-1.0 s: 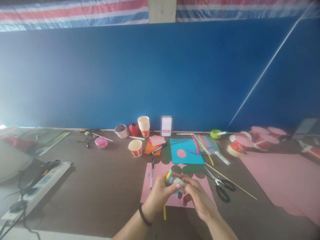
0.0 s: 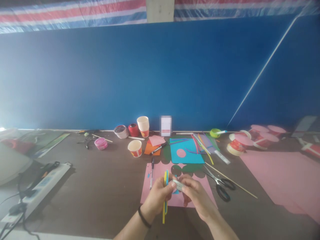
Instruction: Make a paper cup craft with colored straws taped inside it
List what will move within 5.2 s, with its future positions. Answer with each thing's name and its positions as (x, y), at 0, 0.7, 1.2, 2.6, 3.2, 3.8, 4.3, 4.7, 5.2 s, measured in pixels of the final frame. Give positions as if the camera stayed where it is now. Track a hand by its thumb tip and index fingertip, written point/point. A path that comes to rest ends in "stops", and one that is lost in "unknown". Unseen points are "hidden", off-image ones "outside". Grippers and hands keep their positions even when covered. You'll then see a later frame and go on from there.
roll of clear tape: (178, 185) (183, 193) (183, 193) (183, 191) (183, 190) (181, 189) (180, 191) (180, 190) (181, 182)
left hand: (176, 182)/(176, 182) (181, 192)/(179, 194) (179, 194)/(181, 196) (176, 191)/(178, 192) (178, 193)/(178, 192) (176, 191)/(177, 189) (173, 190)/(176, 189) (174, 190)/(177, 187) (175, 182)/(173, 184)
right hand: (179, 183)/(180, 193) (185, 195)/(184, 198) (186, 196)/(186, 197) (185, 192)/(187, 196) (184, 191)/(184, 195) (180, 190)/(181, 194) (181, 193)/(180, 195) (181, 192)/(181, 194) (180, 187)/(179, 187)

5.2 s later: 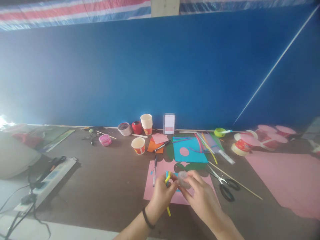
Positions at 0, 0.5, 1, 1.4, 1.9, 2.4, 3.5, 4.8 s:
bundle of colored straws: (167, 193) (168, 193) (164, 193) (164, 196) (163, 196) (169, 200) (167, 193) (166, 201)
roll of clear tape: (184, 180) (183, 180) (183, 180) (185, 183) (185, 183) (183, 181) (185, 197) (191, 194)
left hand: (178, 180)/(176, 181) (178, 176)/(175, 183) (176, 178)/(173, 181) (176, 182)/(174, 184) (175, 183)/(173, 183) (177, 181)/(176, 184) (181, 184)/(179, 187) (179, 185)/(177, 194)
right hand: (183, 185)/(183, 185) (182, 187)/(182, 186) (182, 187)/(184, 187) (186, 186)/(186, 186) (189, 189)/(184, 183) (185, 184)/(181, 181) (182, 186)/(186, 189) (188, 188)/(189, 190)

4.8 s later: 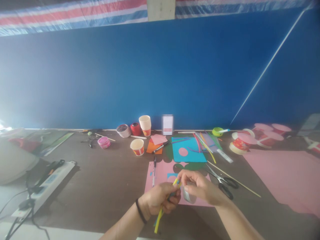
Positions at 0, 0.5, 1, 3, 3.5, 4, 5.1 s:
bundle of colored straws: (166, 202) (166, 203) (164, 204) hidden (173, 185) (173, 184) (172, 182)
right hand: (186, 188)/(188, 189) (188, 188)/(191, 189) (185, 189)/(187, 191) (183, 187)/(183, 190) (181, 186)/(182, 190) stops

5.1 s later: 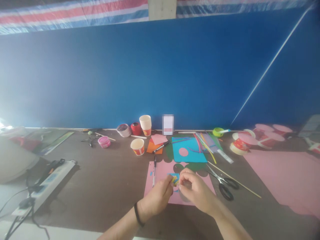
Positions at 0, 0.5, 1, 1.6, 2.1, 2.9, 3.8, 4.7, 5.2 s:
left hand: (174, 182)/(174, 190) (176, 184)/(176, 192) (176, 180)/(178, 187) (175, 181)/(180, 185) (174, 179)/(179, 183) (174, 181)/(179, 184) (173, 181)/(173, 191) (180, 185)/(176, 193) (179, 182)/(176, 189)
right hand: (182, 184)/(183, 188) (183, 184)/(185, 187) (181, 184)/(182, 189) (181, 181)/(182, 186) (180, 181)/(182, 185) (181, 177)/(187, 184) (181, 178)/(179, 181) (179, 181)/(181, 187) (182, 177)/(181, 184)

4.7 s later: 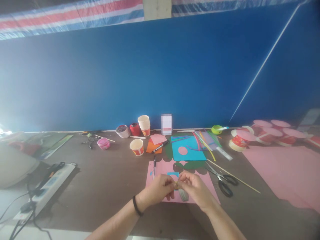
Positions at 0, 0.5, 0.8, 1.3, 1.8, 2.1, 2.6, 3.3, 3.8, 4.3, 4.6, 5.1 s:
bundle of colored straws: (174, 184) (175, 182) (175, 183) (176, 185) (176, 186) (176, 186) (178, 189) (177, 188) (169, 178) (173, 177) (174, 178) (175, 179)
roll of clear tape: (182, 193) (182, 192) (181, 190) (180, 192) (178, 184) (177, 183) (177, 178) (177, 175) (175, 185) (180, 190) (182, 191) (184, 195)
left hand: (179, 184)/(175, 192) (178, 181)/(175, 188) (176, 179)/(172, 187) (176, 183)/(171, 192) (176, 184)/(170, 195) (175, 185)/(171, 195) (178, 188)/(172, 198) (175, 187)/(172, 196) (172, 179)/(171, 187) (174, 178)/(176, 182) stops
right hand: (178, 180)/(180, 185) (181, 176)/(180, 183) (184, 179)/(184, 185) (182, 177)/(185, 195) (178, 176)/(182, 189) (178, 175)/(182, 188) (178, 172)/(178, 184) (177, 171)/(189, 181) (178, 191)/(177, 193) (185, 198)/(182, 197) (186, 197)/(184, 200) (186, 198)/(185, 205)

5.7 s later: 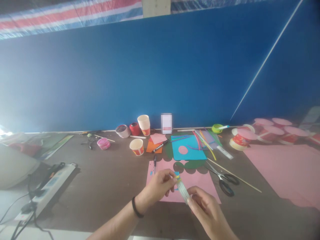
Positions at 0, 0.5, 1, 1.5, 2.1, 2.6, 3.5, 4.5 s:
bundle of colored straws: (175, 178) (178, 183) (168, 195) (167, 196) (163, 184) (173, 177) (179, 174) (186, 172)
roll of clear tape: (184, 193) (184, 195) (189, 194) (186, 191) (178, 177) (181, 161) (181, 155) (186, 154)
black-handled scissors: (223, 178) (223, 178) (223, 178) (223, 178) (222, 177) (224, 178) (189, 182) (192, 173)
left hand: (177, 178)/(177, 182) (181, 183)/(180, 188) (177, 191)/(179, 192) (178, 182)/(178, 186) (170, 168)/(169, 174) (175, 160)/(173, 164) (175, 158)/(177, 160) (183, 157)/(182, 159)
right hand: (188, 197)/(187, 201) (184, 185)/(183, 184) (183, 179)/(185, 184) (179, 177)/(183, 182) (228, 182)/(227, 180) (226, 186)/(225, 186) (189, 184)/(188, 194) (193, 175)/(192, 185)

